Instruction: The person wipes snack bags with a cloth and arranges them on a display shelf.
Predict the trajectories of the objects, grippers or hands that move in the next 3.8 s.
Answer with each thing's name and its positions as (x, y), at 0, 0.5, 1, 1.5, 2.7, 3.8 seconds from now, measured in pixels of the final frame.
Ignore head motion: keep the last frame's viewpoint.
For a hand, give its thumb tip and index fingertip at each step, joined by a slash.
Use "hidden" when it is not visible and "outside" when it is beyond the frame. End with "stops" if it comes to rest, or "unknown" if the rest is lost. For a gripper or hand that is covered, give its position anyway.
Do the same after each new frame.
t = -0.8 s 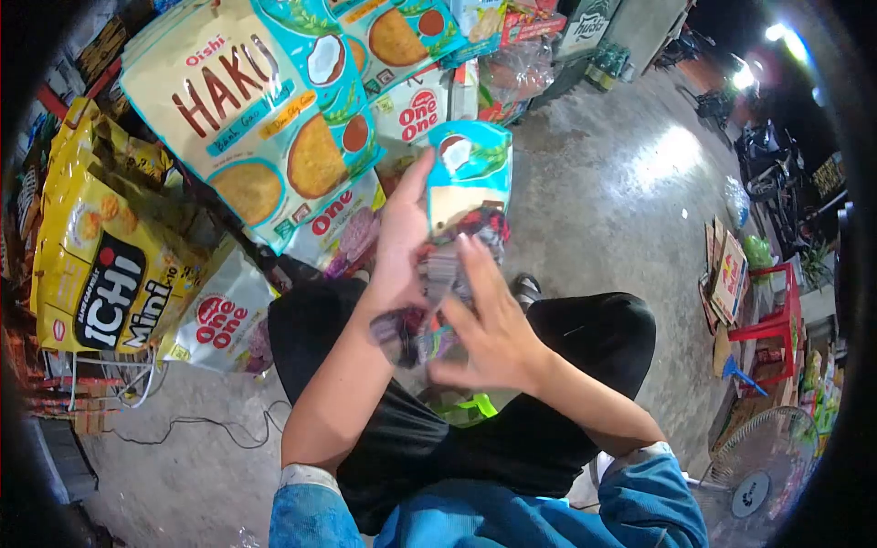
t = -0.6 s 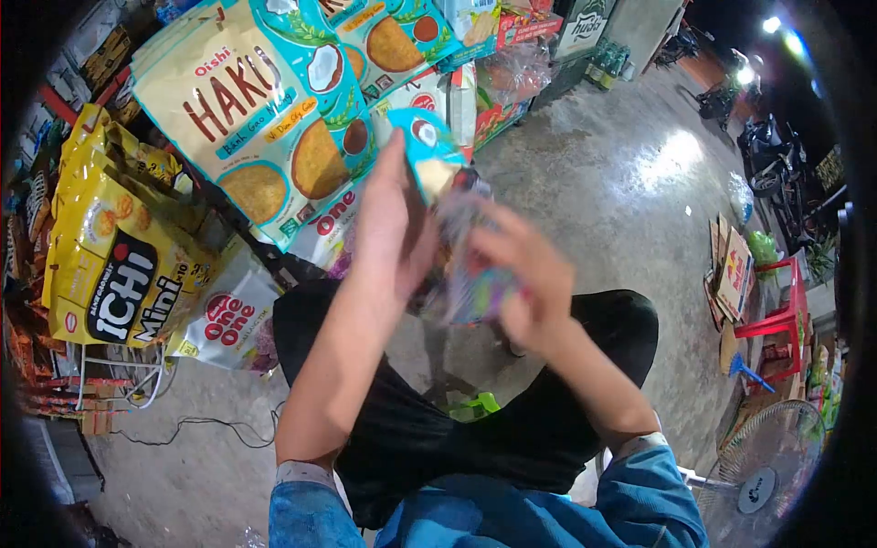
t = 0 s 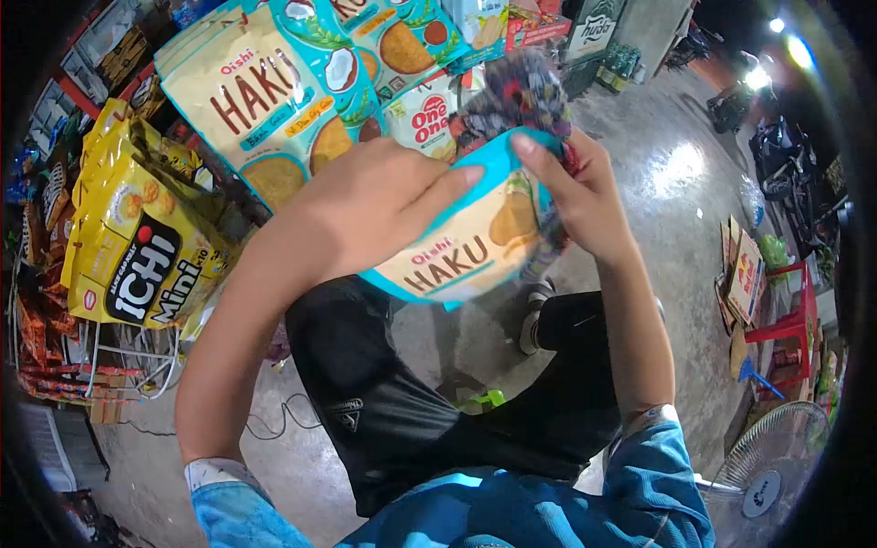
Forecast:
teal and cream Oishi Haku snack bag: (469, 230) (472, 190) (456, 136) (489, 116) (447, 108) (425, 64)
dark multicolored patterned cloth: (523, 107) (583, 109) (471, 193) (482, 201) (493, 204) (542, 153)
left hand: (474, 182)/(417, 205) (449, 125)/(471, 171) (437, 121)/(479, 142) (459, 123)/(499, 137) (422, 65)/(468, 70) outside
right hand: (521, 146)/(501, 137) (566, 157)/(611, 113) (441, 245)/(435, 211) (466, 243)/(465, 194) (497, 227)/(498, 161) outside

